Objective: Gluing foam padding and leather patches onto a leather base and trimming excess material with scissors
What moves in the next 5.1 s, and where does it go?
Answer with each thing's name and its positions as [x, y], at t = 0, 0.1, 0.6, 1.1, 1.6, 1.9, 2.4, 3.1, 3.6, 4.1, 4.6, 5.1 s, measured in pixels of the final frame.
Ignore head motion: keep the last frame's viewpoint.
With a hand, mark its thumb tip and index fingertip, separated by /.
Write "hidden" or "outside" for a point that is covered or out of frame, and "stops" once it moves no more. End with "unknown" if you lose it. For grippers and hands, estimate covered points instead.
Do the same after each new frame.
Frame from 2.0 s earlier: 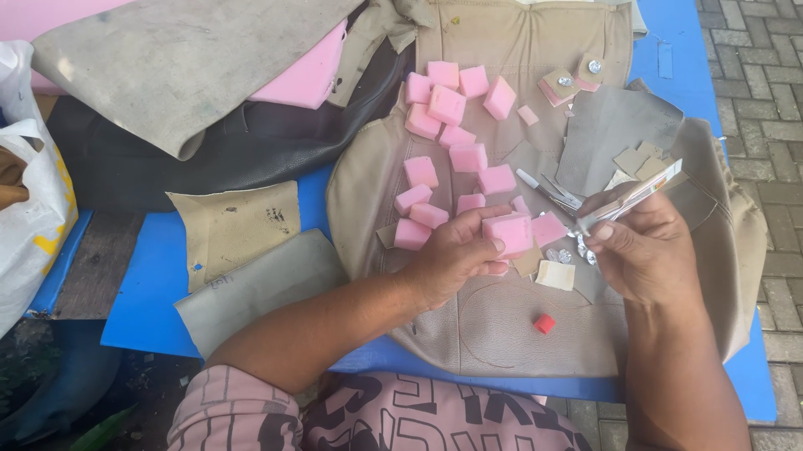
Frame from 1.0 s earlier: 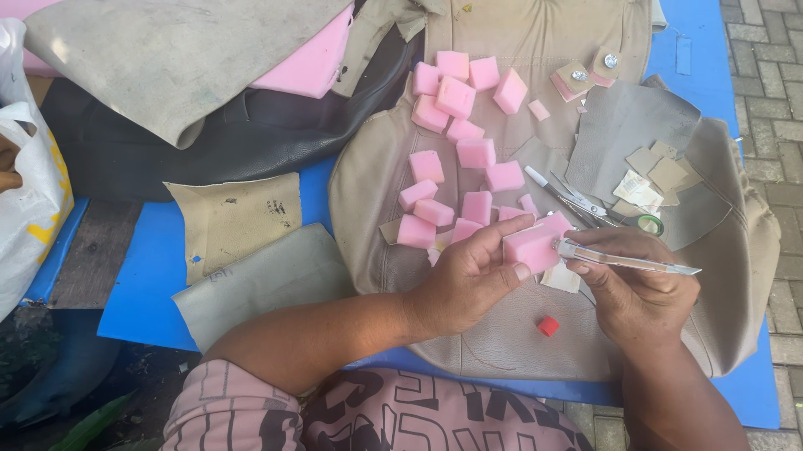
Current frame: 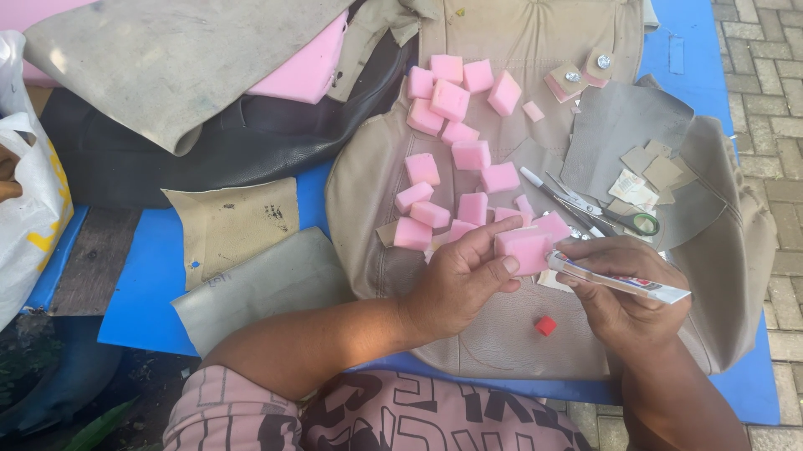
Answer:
pink foam block with leather backing: [522, 251] [523, 252] [527, 257] [527, 255] [530, 266] [523, 254] [517, 249] [520, 253] [536, 259] [541, 269] [544, 272] [538, 272]
glue tube: [617, 279] [616, 278] [637, 265] [617, 283] [633, 288] [617, 286] [601, 212] [637, 223] [630, 224] [630, 229] [648, 243] [663, 271]
left hand: [515, 261]/[522, 221] [516, 265]/[524, 223] [515, 271]/[525, 230] [516, 267]/[525, 225] [517, 276]/[530, 233] [512, 264]/[521, 223] [508, 254]/[517, 216] [512, 258]/[521, 221] [528, 276]/[532, 238] [529, 289]/[536, 249] [533, 297]/[537, 253] [527, 295]/[537, 246]
right hand: [570, 276]/[585, 267] [568, 276]/[579, 266] [582, 268]/[595, 265] [574, 283]/[580, 273] [590, 284]/[602, 272] [575, 281]/[584, 274] [592, 231]/[576, 207] [610, 240]/[610, 227] [602, 238]/[600, 224] [599, 242]/[598, 229] [610, 253]/[617, 238] [619, 279]/[623, 254]

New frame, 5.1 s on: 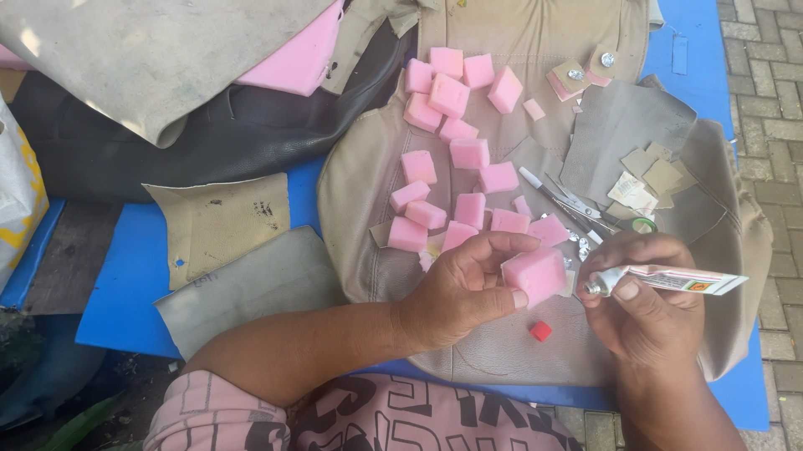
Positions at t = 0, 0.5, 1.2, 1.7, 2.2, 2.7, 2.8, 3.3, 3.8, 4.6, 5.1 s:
pink foam block with leather backing: [534, 276] [545, 293] [549, 304] [548, 304] [543, 296] [520, 273] [517, 269] [511, 275] [501, 283] [495, 274] [497, 282]
glue tube: [665, 279] [665, 307] [663, 320] [659, 326] [644, 339] [652, 229] [649, 230] [595, 268] [539, 254] [536, 253] [542, 282]
left hand: [523, 299]/[535, 248] [536, 330]/[543, 270] [543, 343]/[551, 285] [543, 344]/[549, 286] [538, 335]/[539, 280] [508, 296]/[533, 249] [504, 288]/[530, 245] [549, 282]/[547, 255] [521, 253]/[528, 256] [511, 271]/[494, 277] [513, 283]/[496, 287]
right hand: [619, 286]/[624, 260] [618, 298]/[626, 281] [613, 306]/[633, 300] [609, 311]/[629, 306] [597, 308]/[609, 307] [635, 237]/[628, 213] [632, 239]/[626, 213] [564, 255]/[588, 247] [557, 277]/[561, 248] [535, 280]/[537, 267] [534, 281]/[532, 281]

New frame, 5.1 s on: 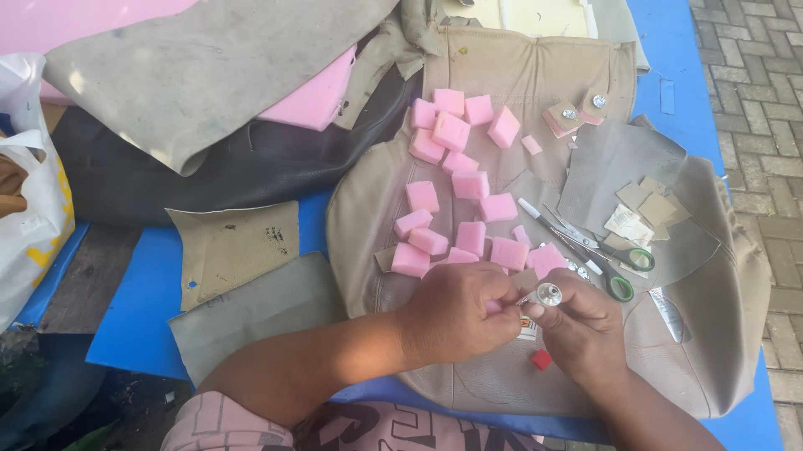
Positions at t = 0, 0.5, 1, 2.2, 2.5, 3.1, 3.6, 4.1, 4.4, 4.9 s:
pink foam block with leather backing: [494, 307] [495, 312] [492, 296] [528, 298] [531, 304] [529, 288] [487, 243] [481, 239] [488, 242] [489, 245]
glue tube: [537, 308] [539, 325] [563, 304] [557, 300] [562, 300] [556, 281] [531, 279] [516, 250] [523, 245] [524, 248]
left hand: [510, 309]/[493, 312] [527, 318]/[517, 314] [490, 285]/[520, 281] [521, 322]/[539, 262] [520, 325]/[537, 272] [523, 307]/[536, 265] [480, 255]/[497, 214] [488, 251]/[493, 212] [491, 258]/[498, 217] [492, 261]/[500, 219]
right hand: [529, 307]/[527, 307] [539, 304]/[533, 302] [554, 281]/[549, 275] [561, 310]/[570, 296] [565, 309]/[581, 298] [553, 298]/[554, 275] [536, 254]/[516, 254] [506, 267]/[512, 240] [520, 252]/[520, 234] [528, 249]/[524, 240]

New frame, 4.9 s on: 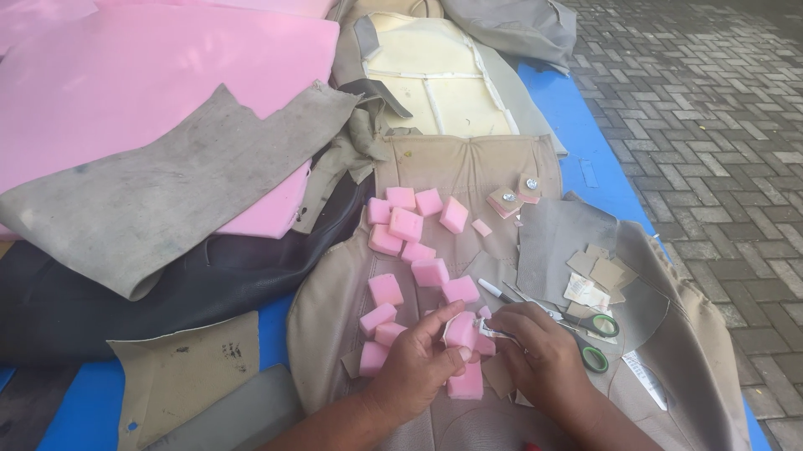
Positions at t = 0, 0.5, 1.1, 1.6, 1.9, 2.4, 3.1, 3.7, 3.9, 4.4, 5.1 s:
pink foam block with leather backing: [460, 332] [459, 332] [453, 251] [440, 256] [435, 277] [449, 311] [451, 303] [451, 298] [448, 299] [449, 299] [456, 299]
glue tube: [494, 331] [492, 329] [476, 251] [469, 251] [465, 269] [478, 303] [476, 296] [487, 293] [477, 299] [475, 304] [486, 301]
grey rectangular leather piece: [238, 413] [238, 413] [163, 377] [203, 369] stops
left hand: [466, 348]/[466, 303] [464, 348]/[464, 304] [462, 265]/[454, 236] [447, 267]/[444, 236] [435, 284]/[439, 255] [450, 314]/[458, 285] [454, 305]/[454, 280] [449, 302]/[452, 276] [446, 301]/[448, 275] [446, 302]/[446, 274] [449, 308]/[448, 274]
right hand: [499, 331]/[493, 322] [498, 332]/[490, 320] [480, 263]/[481, 256] [466, 259]/[465, 255] [462, 277]/[468, 278] [484, 310]/[476, 295] [486, 299]/[478, 294] stops

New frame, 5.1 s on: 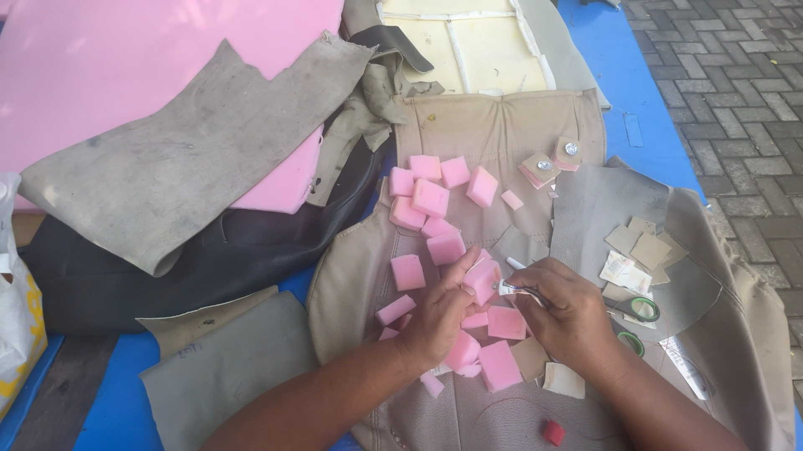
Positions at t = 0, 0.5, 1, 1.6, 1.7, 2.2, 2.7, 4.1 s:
glue tube: [516, 291] [508, 298] [500, 304] [537, 250] [545, 251] [540, 244] stops
small tan leather patch: [529, 358] [529, 358] [529, 358] [529, 358] [529, 358] [522, 349] [510, 301] [498, 299]
left hand: [474, 291]/[473, 252] [482, 289]/[491, 256] [472, 279]/[484, 250] [473, 280]/[482, 253] [471, 278]/[480, 251] [465, 276]/[472, 247] [479, 289]/[490, 256] [491, 293]/[490, 272]
right hand: [519, 287]/[507, 282] [512, 296]/[507, 288] [514, 302]/[503, 294] [545, 261]/[543, 238] [547, 261]/[541, 245] [539, 340]/[536, 335] [523, 295]/[518, 289] [519, 299]/[526, 290]

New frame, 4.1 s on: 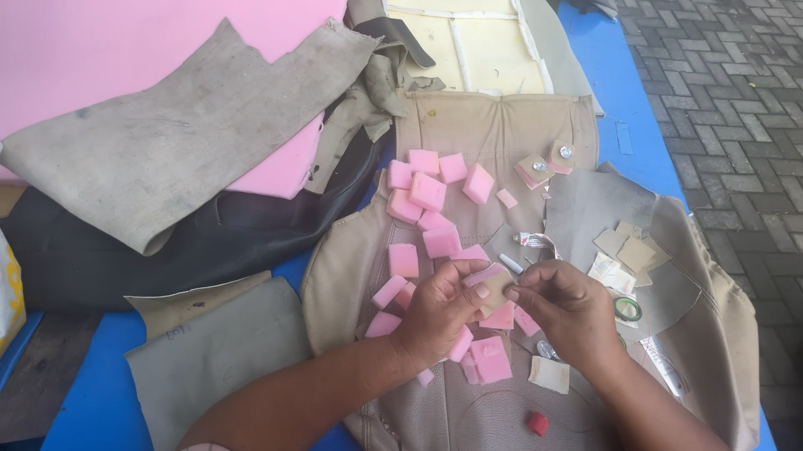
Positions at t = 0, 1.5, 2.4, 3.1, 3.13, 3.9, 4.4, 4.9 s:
pink foam block with leather backing: [487, 283] [492, 269] [496, 276] [575, 242] [569, 243] [543, 260] stops
small tan leather patch: [494, 292] [491, 279] [495, 286] [574, 239] [569, 241] [543, 258] stops
pink foam block: [498, 317] [498, 317] [498, 317] [498, 317] [498, 317] [510, 286] stops
pink foam block: [528, 318] [528, 318] [528, 318] [528, 318] [528, 318] [535, 304] [566, 293] [562, 290]
left hand: [488, 286]/[487, 266] [482, 287]/[479, 248] [487, 293]/[481, 283] [473, 276]/[483, 253] [473, 274]/[483, 252] [463, 307]/[475, 290] [462, 303]/[468, 299] [493, 310]/[516, 305]
right hand: [514, 293]/[522, 284] [534, 283]/[532, 246] [493, 292]/[494, 258] [574, 244]/[585, 217] [575, 244]/[588, 216] [531, 318]/[521, 304] [545, 292]/[550, 286] [543, 316]/[531, 328]

